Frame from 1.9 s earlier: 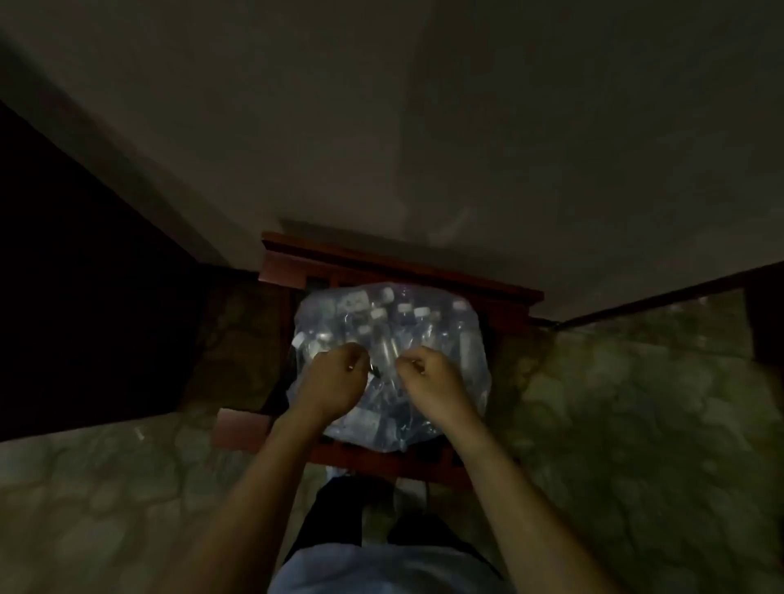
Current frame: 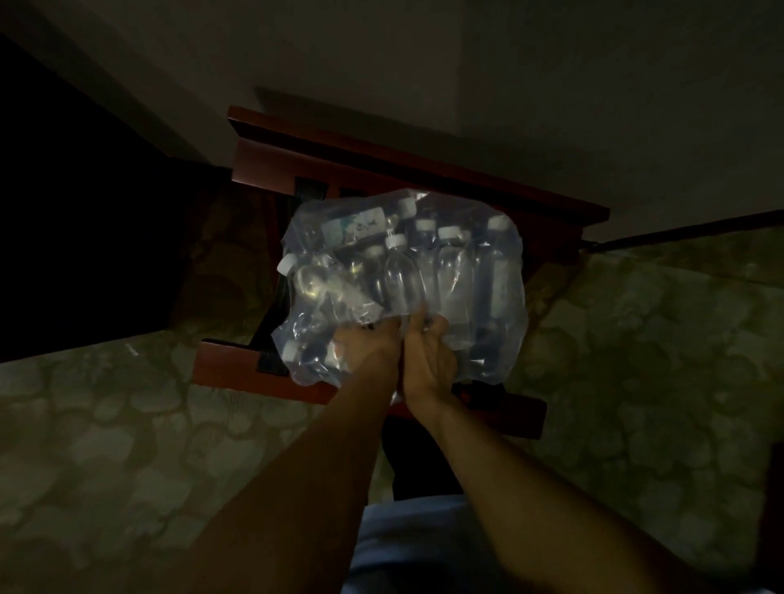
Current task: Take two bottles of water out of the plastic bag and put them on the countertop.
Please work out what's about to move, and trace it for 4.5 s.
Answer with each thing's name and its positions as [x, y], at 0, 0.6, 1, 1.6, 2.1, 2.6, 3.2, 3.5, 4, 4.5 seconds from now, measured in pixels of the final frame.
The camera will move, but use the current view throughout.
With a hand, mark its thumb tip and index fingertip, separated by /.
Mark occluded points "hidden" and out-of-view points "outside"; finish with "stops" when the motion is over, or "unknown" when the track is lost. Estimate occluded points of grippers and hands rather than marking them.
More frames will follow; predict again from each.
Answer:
white-capped water bottle: hidden [367, 311] [370, 345] [367, 352] [368, 435] outside hidden hidden hidden hidden
white-capped water bottle: [402, 282] [402, 292] [408, 294] [413, 342] [420, 417] [489, 537] hidden hidden hidden hidden
left hand: [398, 315]/[371, 330] [404, 328]/[405, 337] [383, 361]/[389, 371] [381, 353]/[380, 369] [391, 448]/[397, 441] outside/[409, 584] unknown
right hand: [398, 346]/[424, 320] [408, 343]/[425, 323] [411, 345]/[432, 318] [385, 353]/[397, 359] [394, 446]/[418, 400] outside/[533, 474] unknown

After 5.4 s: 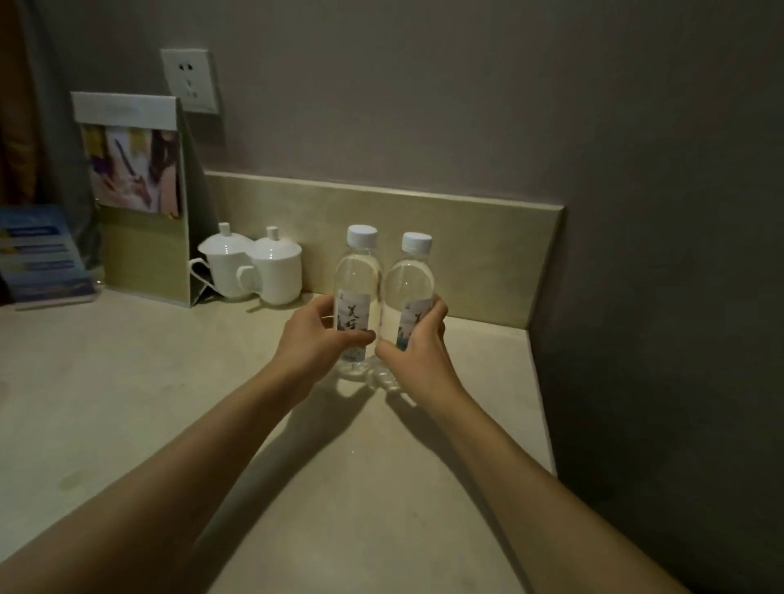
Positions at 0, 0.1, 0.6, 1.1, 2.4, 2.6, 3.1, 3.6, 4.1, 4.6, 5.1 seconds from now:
white-capped water bottle: [355, 304] [334, 295] [295, 267] [302, 267] [305, 248] [306, 247] [305, 246] [302, 245] [298, 247] [301, 259] hidden
white-capped water bottle: [407, 309] [377, 297] [322, 270] [325, 267] [324, 247] [323, 247] [322, 246] [321, 245] [319, 248] [338, 264] hidden
left hand: [374, 334]/[359, 299] [356, 327]/[344, 293] [333, 302]/[321, 272] [327, 307]/[309, 301] [313, 290]/[311, 293] [314, 288]/[312, 291] [318, 285]/[312, 290] [320, 283]/[312, 290] [319, 288]/[312, 295] [459, 306]/[432, 324] outside
right hand: [374, 340]/[420, 288] [358, 332]/[401, 280] [331, 300]/[375, 267] [343, 312]/[374, 297] [338, 288]/[369, 277] [337, 286]/[366, 275] [337, 286]/[365, 277] [336, 286]/[365, 276] [340, 292]/[374, 282] [505, 343]/[508, 342] outside

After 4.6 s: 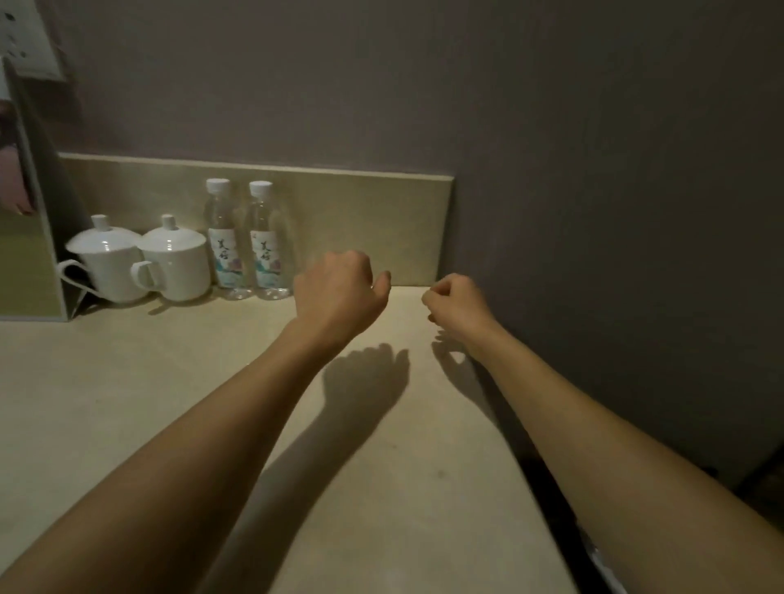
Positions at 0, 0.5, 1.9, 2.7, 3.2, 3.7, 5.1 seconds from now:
clear plastic bag of bottles: hidden outside [682, 546] [663, 560] [659, 571] [655, 568] [628, 551]
white-capped water bottle: hidden hidden hidden hidden hidden [666, 567] [745, 582]
white-capped water bottle: hidden hidden hidden hidden hidden [708, 560] outside
left hand: [389, 265]/[366, 286] outside/[770, 408] [707, 542]/[716, 564] [692, 565]/[696, 587] [696, 574]/outside [693, 577]/outside [765, 579]/outside
right hand: [427, 293]/[427, 294] outside [722, 557]/[717, 573] [711, 575]/[729, 561] unknown

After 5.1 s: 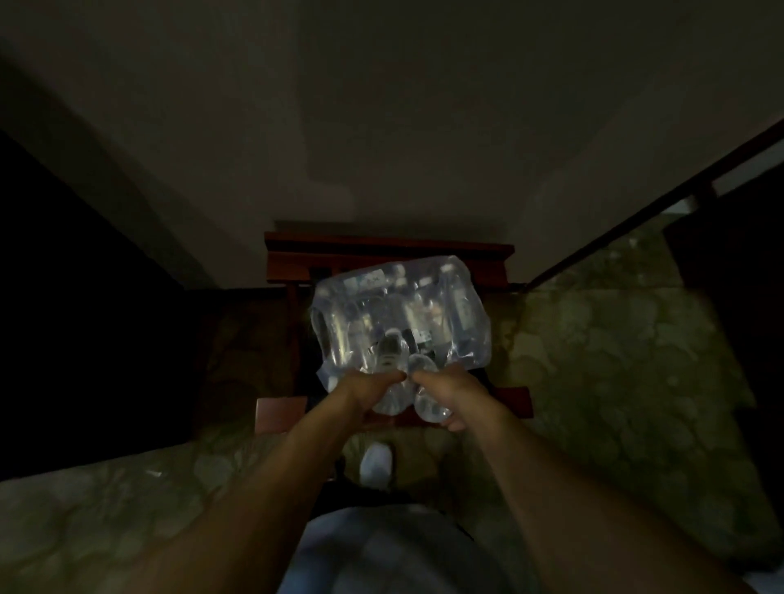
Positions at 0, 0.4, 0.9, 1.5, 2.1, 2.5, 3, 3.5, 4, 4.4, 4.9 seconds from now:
white-capped water bottle: [392, 371] [384, 370] [347, 314] hidden hidden hidden hidden hidden hidden hidden hidden
white-capped water bottle: [428, 382] [423, 355] [436, 234] hidden hidden hidden hidden hidden hidden hidden hidden
left hand: [405, 372]/[387, 384] [394, 374]/[389, 359] [385, 367]/[371, 277] unknown
right hand: [410, 365]/[433, 378] [421, 338]/[414, 350] [429, 276]/[399, 246] unknown

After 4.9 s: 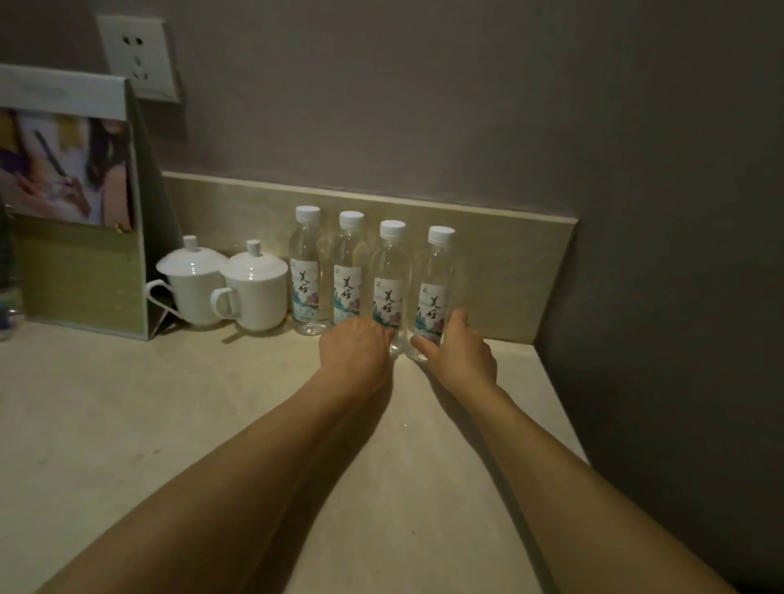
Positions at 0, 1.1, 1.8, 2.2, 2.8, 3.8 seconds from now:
left hand: [389, 324]/[369, 334] [392, 316]/[371, 328] [375, 341]/[353, 344] [446, 397]/[428, 405] outside outside
right hand: [413, 335]/[447, 328] [418, 324]/[447, 318] [415, 323]/[457, 320] [478, 400]/[491, 395] outside outside

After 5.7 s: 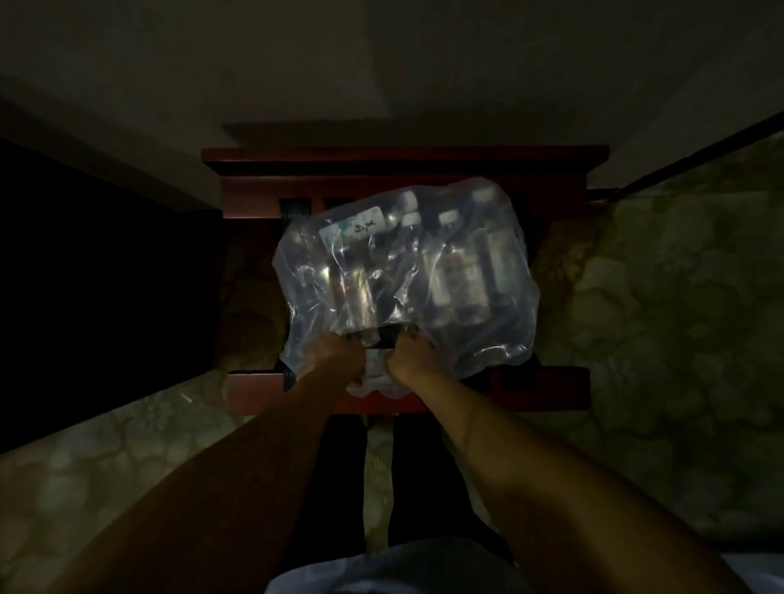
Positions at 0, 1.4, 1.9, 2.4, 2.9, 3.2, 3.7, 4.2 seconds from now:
white-capped water bottle: hidden hidden [371, 321] [390, 357] [341, 465] outside hidden hidden
white-capped water bottle: hidden [396, 367] [447, 365] [456, 354] [511, 365] [179, 499] hidden hidden
left hand: [355, 341]/[350, 356] [394, 312]/[380, 319] [406, 316]/[396, 328] [418, 343]/[415, 358] [351, 474]/[384, 421] outside/[49, 497] unknown
right hand: [391, 352]/[398, 343] [383, 382]/[397, 336] [432, 363]/[462, 332] [454, 315]/[475, 326] [460, 318]/[515, 309] unknown

